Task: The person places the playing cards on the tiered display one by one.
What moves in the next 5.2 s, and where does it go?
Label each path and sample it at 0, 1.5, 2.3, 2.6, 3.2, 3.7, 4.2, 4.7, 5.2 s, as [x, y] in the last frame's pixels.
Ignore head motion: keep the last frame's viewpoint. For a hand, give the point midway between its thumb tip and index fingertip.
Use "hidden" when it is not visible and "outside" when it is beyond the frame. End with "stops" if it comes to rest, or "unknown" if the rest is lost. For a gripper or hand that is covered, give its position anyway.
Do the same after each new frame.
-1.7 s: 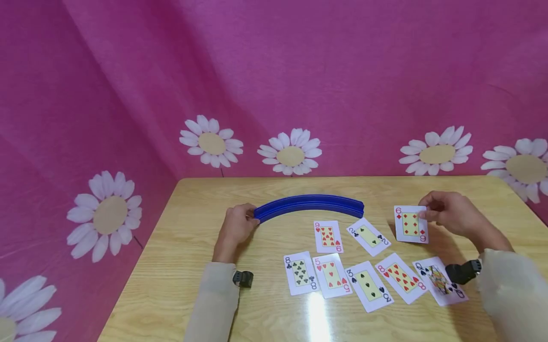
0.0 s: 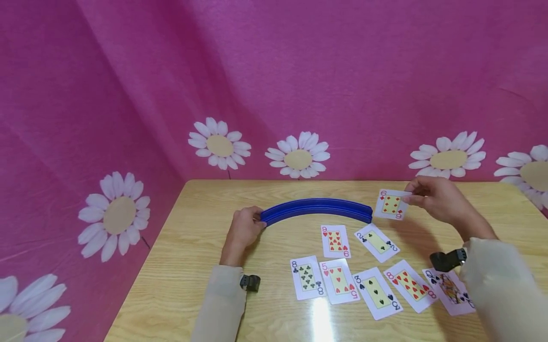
six of diamonds playing card: [391, 204] [346, 193] [322, 192] [314, 193] [299, 192] [286, 194] [279, 196] [275, 198] [274, 201]
right hand: [402, 196] [357, 185] [333, 184] [325, 184] [309, 184] [296, 186] [289, 188] [285, 190] [283, 192]

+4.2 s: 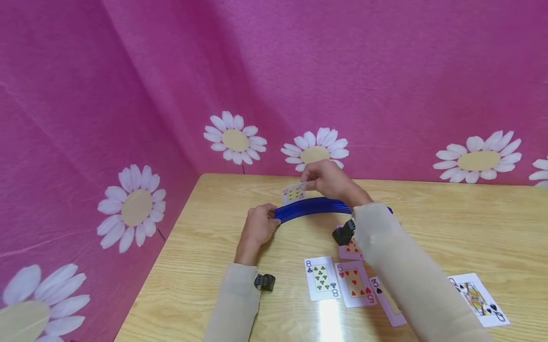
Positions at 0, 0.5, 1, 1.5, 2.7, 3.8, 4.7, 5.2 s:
right hand: [305, 186] [301, 188] [299, 190] [299, 191] [320, 193] [353, 207] [377, 218] [383, 231]

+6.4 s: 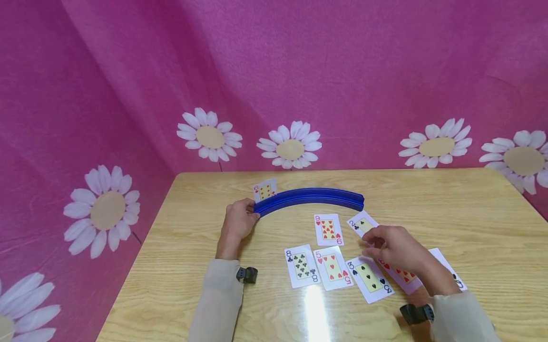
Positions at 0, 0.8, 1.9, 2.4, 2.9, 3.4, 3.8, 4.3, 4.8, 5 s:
three of spades playing card: [370, 278] [370, 278] [371, 279] [371, 278] [371, 269] [367, 256] [361, 246] [353, 234] [343, 226] [339, 224]
right hand: [360, 243] [362, 255] [366, 258] [368, 255] [371, 247] [371, 237] [367, 232] [361, 224] [352, 217] [348, 215]

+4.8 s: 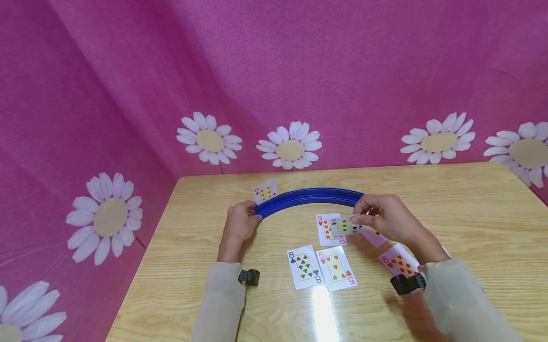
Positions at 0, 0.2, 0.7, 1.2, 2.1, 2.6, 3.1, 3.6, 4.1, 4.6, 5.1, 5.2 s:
three of spades playing card: [344, 226] [340, 224] [328, 215] [313, 206] [289, 201] [278, 201] [272, 202] stops
right hand: [354, 217] [350, 214] [337, 205] [322, 197] [299, 192] [288, 192] [282, 194] [280, 196] stops

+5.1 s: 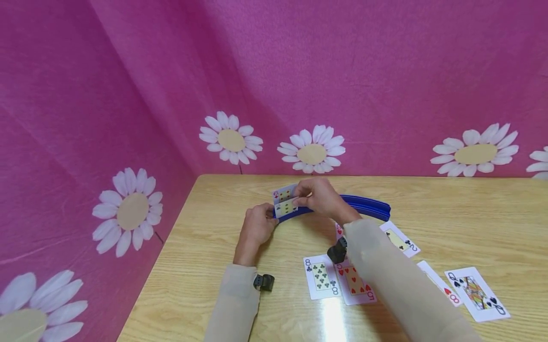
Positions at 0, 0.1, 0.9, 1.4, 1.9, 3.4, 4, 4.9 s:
right hand: [296, 200] [297, 198] [325, 204] [348, 212] [363, 218] [406, 250] [416, 257] [418, 265]

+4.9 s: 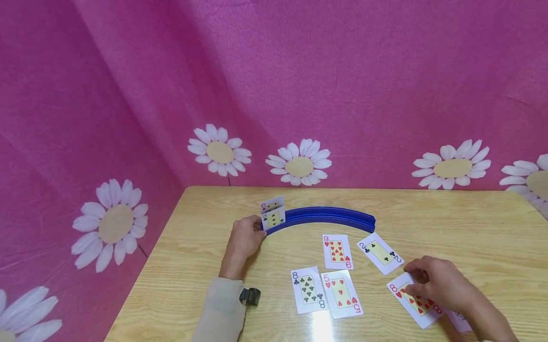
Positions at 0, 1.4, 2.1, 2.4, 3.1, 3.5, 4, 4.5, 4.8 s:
eight of hearts playing card: [416, 299] [412, 297] [408, 290] [404, 283] [401, 271] [397, 259] [388, 248] [372, 240] [363, 236]
right hand: [402, 274] [401, 271] [410, 267] [413, 266] [413, 258] [409, 249] [399, 238] [382, 230] [373, 226]

